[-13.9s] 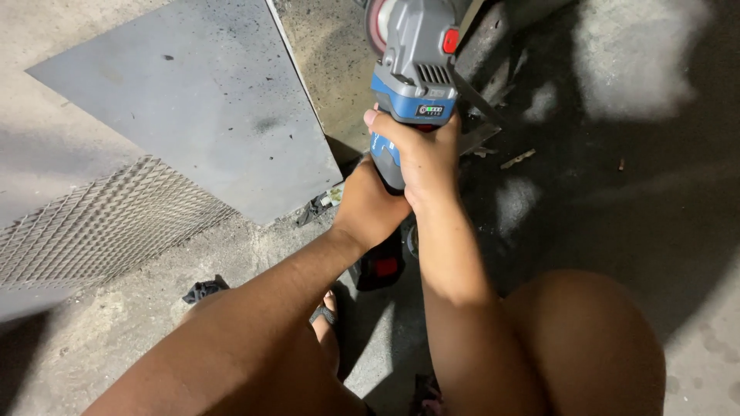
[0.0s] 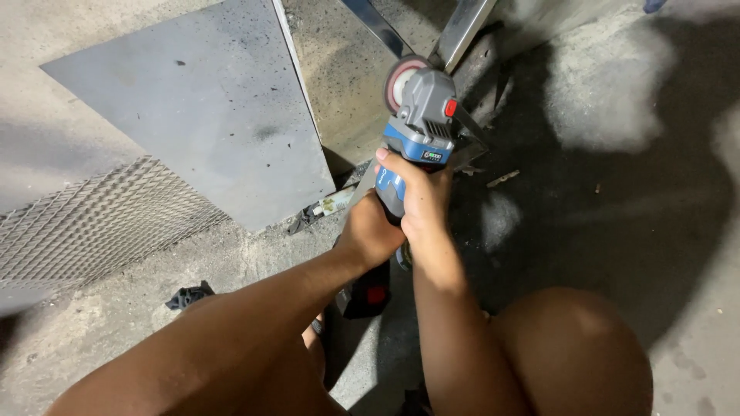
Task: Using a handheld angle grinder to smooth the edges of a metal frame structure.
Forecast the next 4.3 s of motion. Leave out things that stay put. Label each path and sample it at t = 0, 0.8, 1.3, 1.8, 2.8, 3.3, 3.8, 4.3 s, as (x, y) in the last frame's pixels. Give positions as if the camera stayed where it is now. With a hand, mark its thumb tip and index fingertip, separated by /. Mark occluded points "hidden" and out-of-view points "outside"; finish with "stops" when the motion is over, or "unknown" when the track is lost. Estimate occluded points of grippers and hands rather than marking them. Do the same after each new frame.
blue and gray cordless angle grinder: (407, 153) (409, 151) (406, 143) (405, 143) (394, 129) (399, 132) (392, 135) (391, 130)
right hand: (381, 145)/(399, 144) (384, 143)/(403, 144) (376, 133)/(409, 132) (373, 138)/(404, 134) (349, 130)/(382, 111) (360, 129)/(389, 117) (351, 136)/(378, 121) (344, 132)/(376, 111)

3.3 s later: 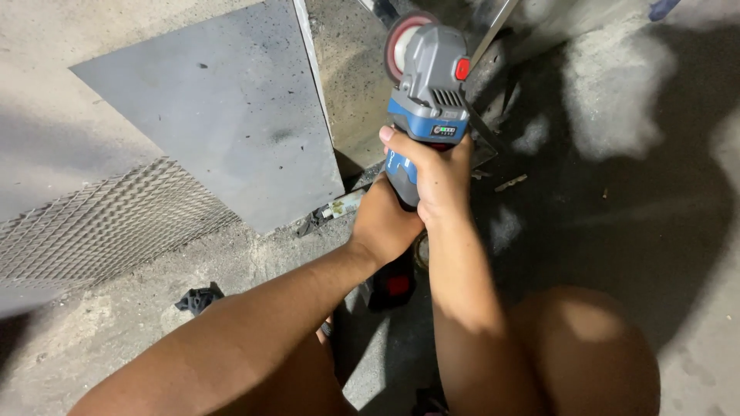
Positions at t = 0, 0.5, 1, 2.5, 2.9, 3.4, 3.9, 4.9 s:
blue and gray cordless angle grinder: (416, 134) (409, 136) (409, 131) (415, 136) (409, 125) (413, 124) (423, 134) (435, 148)
left hand: (440, 198)/(405, 184) (443, 196)/(405, 180) (445, 197)/(408, 181) (440, 196)/(405, 183) (439, 195)/(404, 182) (435, 194)/(402, 182) (432, 199)/(400, 187) (428, 211)/(402, 199)
right hand: (380, 129)/(408, 119) (372, 135)/(398, 122) (365, 131)/(397, 112) (380, 130)/(412, 124) (369, 120)/(397, 108) (375, 117)/(416, 107) (395, 127)/(419, 124) (416, 134)/(431, 139)

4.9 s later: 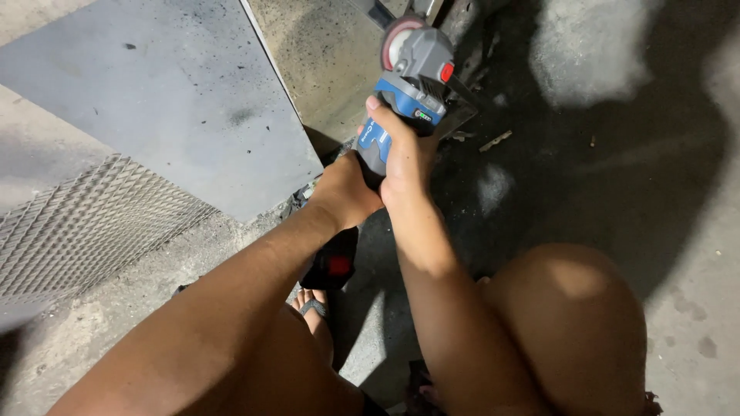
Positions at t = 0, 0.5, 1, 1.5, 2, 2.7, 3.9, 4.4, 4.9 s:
blue and gray cordless angle grinder: (397, 110) (391, 105) (389, 112) (390, 109) (393, 107) (392, 99) (381, 97) (375, 94) (399, 112)
left hand: (397, 180)/(371, 170) (395, 182)/(369, 170) (396, 186)/(371, 174) (396, 186)/(371, 172) (393, 186)/(367, 169) (387, 182)/(360, 163) (385, 180)/(354, 154) (386, 182)/(355, 156) (383, 189)/(358, 161)
right hand: (369, 96)/(390, 100) (360, 93)/(389, 93) (356, 102)/(388, 103) (360, 101)/(386, 99) (365, 96)/(396, 97) (363, 88)/(401, 95) (346, 89)/(376, 88) (336, 87)/(371, 76) (376, 104)/(393, 109)

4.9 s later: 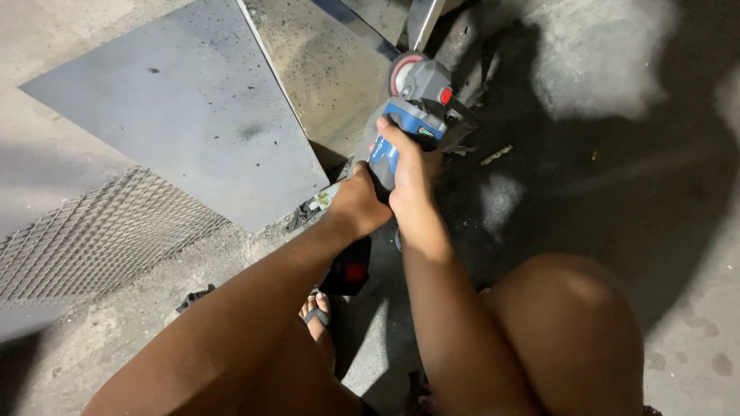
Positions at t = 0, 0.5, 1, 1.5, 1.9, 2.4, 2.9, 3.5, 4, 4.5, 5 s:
blue and gray cordless angle grinder: (402, 126) (402, 128) (402, 124) (400, 115) (410, 113) (413, 119) (409, 122) (413, 125) (410, 130) (399, 135) (396, 136)
left hand: (388, 200)/(364, 173) (393, 198)/(370, 171) (396, 197)/(373, 172) (396, 195)/(374, 172) (399, 188)/(375, 166) (392, 189)/(370, 166) (395, 191)/(371, 169) (394, 191)/(368, 174) (395, 188)/(369, 174) (395, 195)/(371, 181) (390, 199)/(369, 185)
right hand: (380, 119)/(397, 123) (380, 118)/(398, 122) (379, 114)/(399, 117) (375, 101)/(403, 104) (391, 96)/(417, 107) (396, 102)/(402, 114) (390, 110)/(398, 119) (398, 114)/(402, 126) (392, 119)/(398, 129) (379, 122)/(394, 127) (376, 124)/(390, 127)

